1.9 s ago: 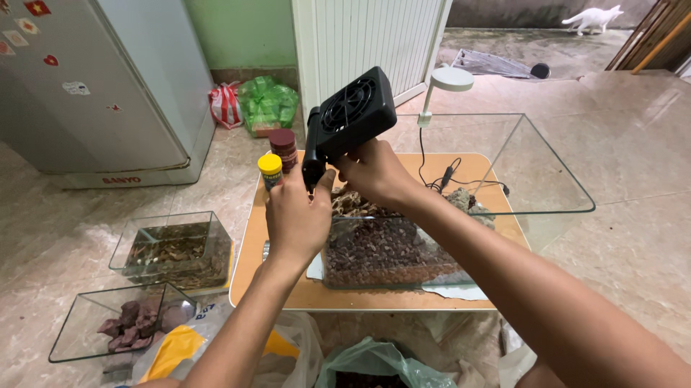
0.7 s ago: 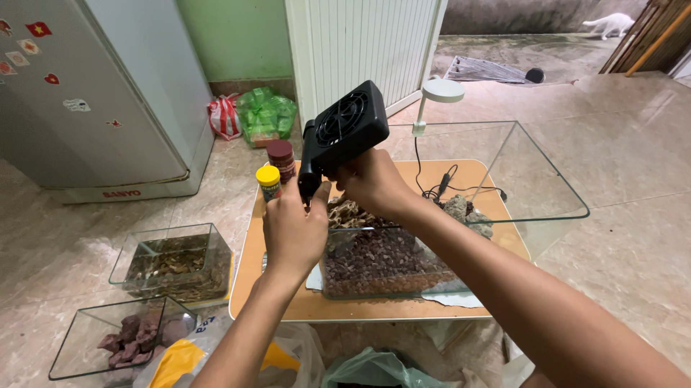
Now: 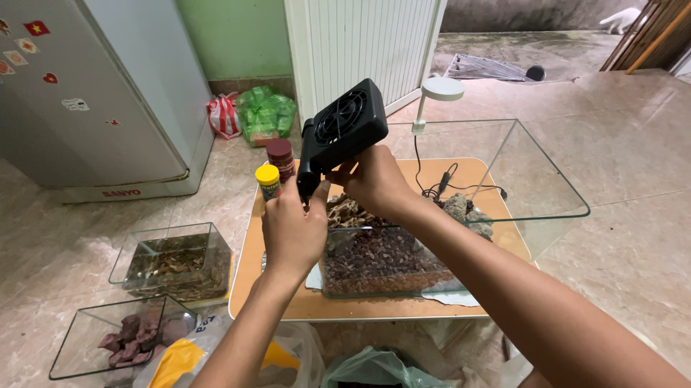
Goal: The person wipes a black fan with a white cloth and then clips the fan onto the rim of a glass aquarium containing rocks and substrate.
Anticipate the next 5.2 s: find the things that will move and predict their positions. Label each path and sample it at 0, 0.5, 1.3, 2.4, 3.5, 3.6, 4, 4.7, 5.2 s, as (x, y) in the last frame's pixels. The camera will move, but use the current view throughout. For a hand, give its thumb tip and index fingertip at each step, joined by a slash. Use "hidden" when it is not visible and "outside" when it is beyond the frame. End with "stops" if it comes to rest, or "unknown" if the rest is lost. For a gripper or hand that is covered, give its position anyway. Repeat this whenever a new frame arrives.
black clip-on cooling fan: (342, 123) (343, 123) (342, 125) (346, 125) (344, 124) (344, 124) (344, 124) (349, 123) (359, 132)
right hand: (328, 173)/(334, 177) (338, 169)/(333, 183) (336, 168)/(324, 183) (332, 165)/(332, 169) (325, 170)/(334, 171) (327, 174)/(333, 174) (342, 167)/(330, 185) (342, 164)/(330, 178) (333, 171)/(333, 169)

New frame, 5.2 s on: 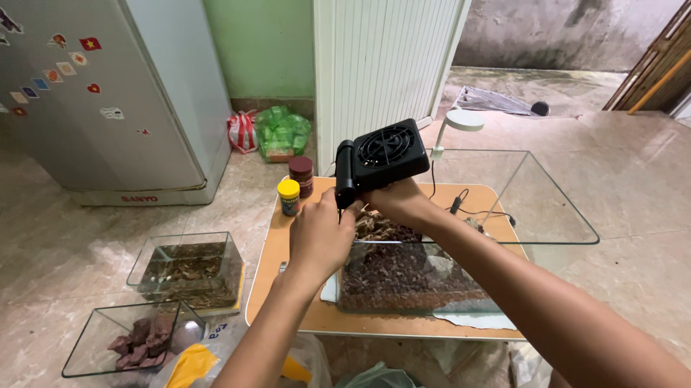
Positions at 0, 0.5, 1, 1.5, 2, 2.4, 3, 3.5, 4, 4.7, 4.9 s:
black clip-on cooling fan: (383, 154) (379, 144) (385, 133) (381, 126) (382, 127) (383, 127) (383, 127) (382, 127) (377, 125) (348, 122) (352, 124)
left hand: (352, 207)/(342, 201) (357, 182)/(348, 150) (368, 165)/(351, 140) (363, 159)/(350, 137) (369, 162)/(352, 140) (367, 160)/(350, 138) (367, 160)/(351, 138) (365, 160)/(349, 138) (361, 162)/(346, 139) (326, 167)/(336, 157) (330, 169)/(334, 155)
right hand: (356, 189)/(355, 187) (353, 189)/(353, 184) (360, 175)/(352, 189) (364, 173)/(355, 172) (357, 176)/(355, 169) (355, 171)/(356, 169) (356, 171)/(357, 171) (360, 169)/(357, 173) (348, 161)/(350, 175) (342, 180)/(341, 166) (343, 181)/(340, 167)

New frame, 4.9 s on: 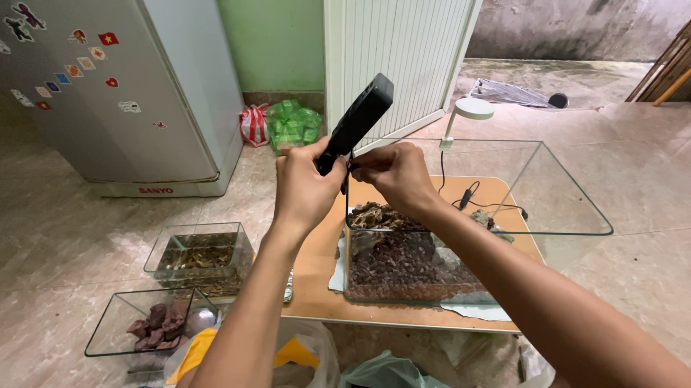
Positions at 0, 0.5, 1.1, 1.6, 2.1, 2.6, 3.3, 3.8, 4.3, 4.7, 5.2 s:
black clip-on cooling fan: (361, 115) (386, 134) (387, 139) (387, 139) (384, 136) (385, 137) (386, 134) (393, 143) (396, 143) (394, 147) (392, 150)
left hand: (338, 159)/(342, 146) (361, 174)/(350, 145) (363, 180)/(349, 150) (364, 182)/(349, 150) (360, 183)/(347, 150) (361, 182)/(348, 149) (360, 181)/(347, 148) (363, 179)/(350, 148) (367, 171)/(346, 181) (357, 170)/(349, 187) (362, 177)/(346, 183)
right hand: (351, 172)/(348, 158) (364, 173)/(363, 169) (368, 180)/(359, 183) (370, 164)/(363, 174) (363, 173)/(361, 183) (374, 183)/(361, 196) (366, 185)/(357, 197) (363, 192)/(364, 195) (421, 129)/(415, 150) (419, 130)/(410, 148) (417, 138)/(405, 153)

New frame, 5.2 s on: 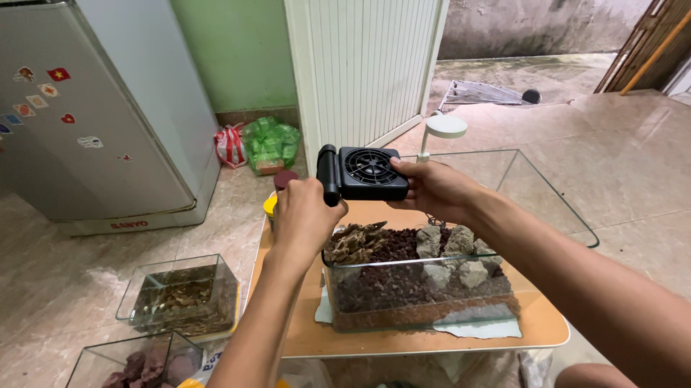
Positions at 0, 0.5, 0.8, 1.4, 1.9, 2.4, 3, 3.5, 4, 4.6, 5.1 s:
black clip-on cooling fan: (366, 172) (367, 175) (367, 177) (355, 162) (367, 169) (360, 158) (359, 159) stops
left hand: (336, 204)/(321, 211) (337, 206)/(317, 213) (342, 226)/(317, 220) (327, 212)/(316, 187) (331, 198)/(321, 173) (319, 196)/(319, 170) (317, 196)/(324, 169) (317, 197)/(324, 169) (337, 215)/(319, 178) (326, 219)/(311, 181) (330, 225)/(319, 187)
right hand: (391, 158)/(380, 174) (391, 158)/(382, 181) (392, 168)/(386, 190) (378, 147)/(384, 163) (391, 158)/(395, 176) (398, 146)/(392, 164) (401, 151)/(389, 166) (397, 157)/(391, 172) (391, 160)/(390, 169) (399, 156)/(393, 169) (399, 163)/(395, 170)

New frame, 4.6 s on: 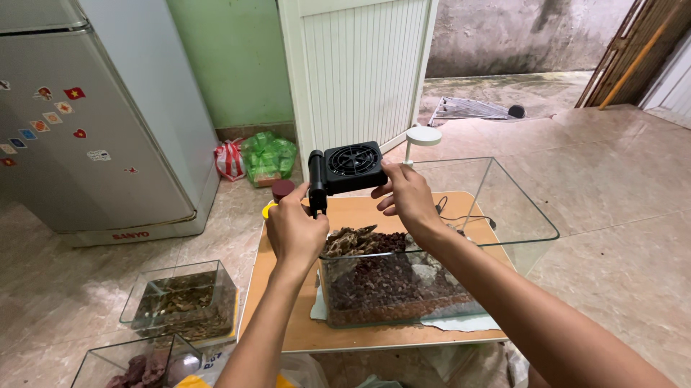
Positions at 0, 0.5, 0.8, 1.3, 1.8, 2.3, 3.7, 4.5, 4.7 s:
black clip-on cooling fan: (349, 167) (350, 169) (351, 162) (349, 164) (346, 164) (349, 167) (354, 181) stops
left hand: (318, 219)/(304, 185) (321, 224)/(312, 191) (310, 205)/(307, 186) (302, 202)/(306, 194) (300, 204)/(302, 197) (308, 205)/(307, 198) (320, 223)/(310, 200) (299, 216)/(296, 196) (335, 216)/(339, 196)
right hand: (381, 162)/(378, 174) (382, 169)/(380, 176) (381, 164)/(378, 171) (380, 162)/(377, 169) (378, 163)/(376, 167) (381, 167)/(377, 171) (378, 181)/(387, 190) (407, 202)/(408, 182) (438, 217)/(437, 205)

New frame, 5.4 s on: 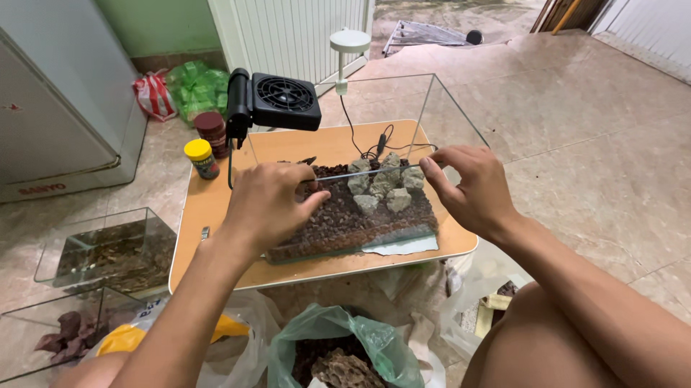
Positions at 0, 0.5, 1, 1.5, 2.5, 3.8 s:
left hand: (323, 194)/(313, 189) (279, 184)/(282, 186) (246, 191)/(248, 195) (231, 195)/(234, 195) (249, 196)/(241, 196) (231, 174)/(204, 150)
right hand: (424, 158)/(426, 170) (401, 169)/(395, 164) (373, 176)/(364, 172) (356, 178)/(342, 177) (349, 183)/(351, 183) (447, 130)/(476, 93)

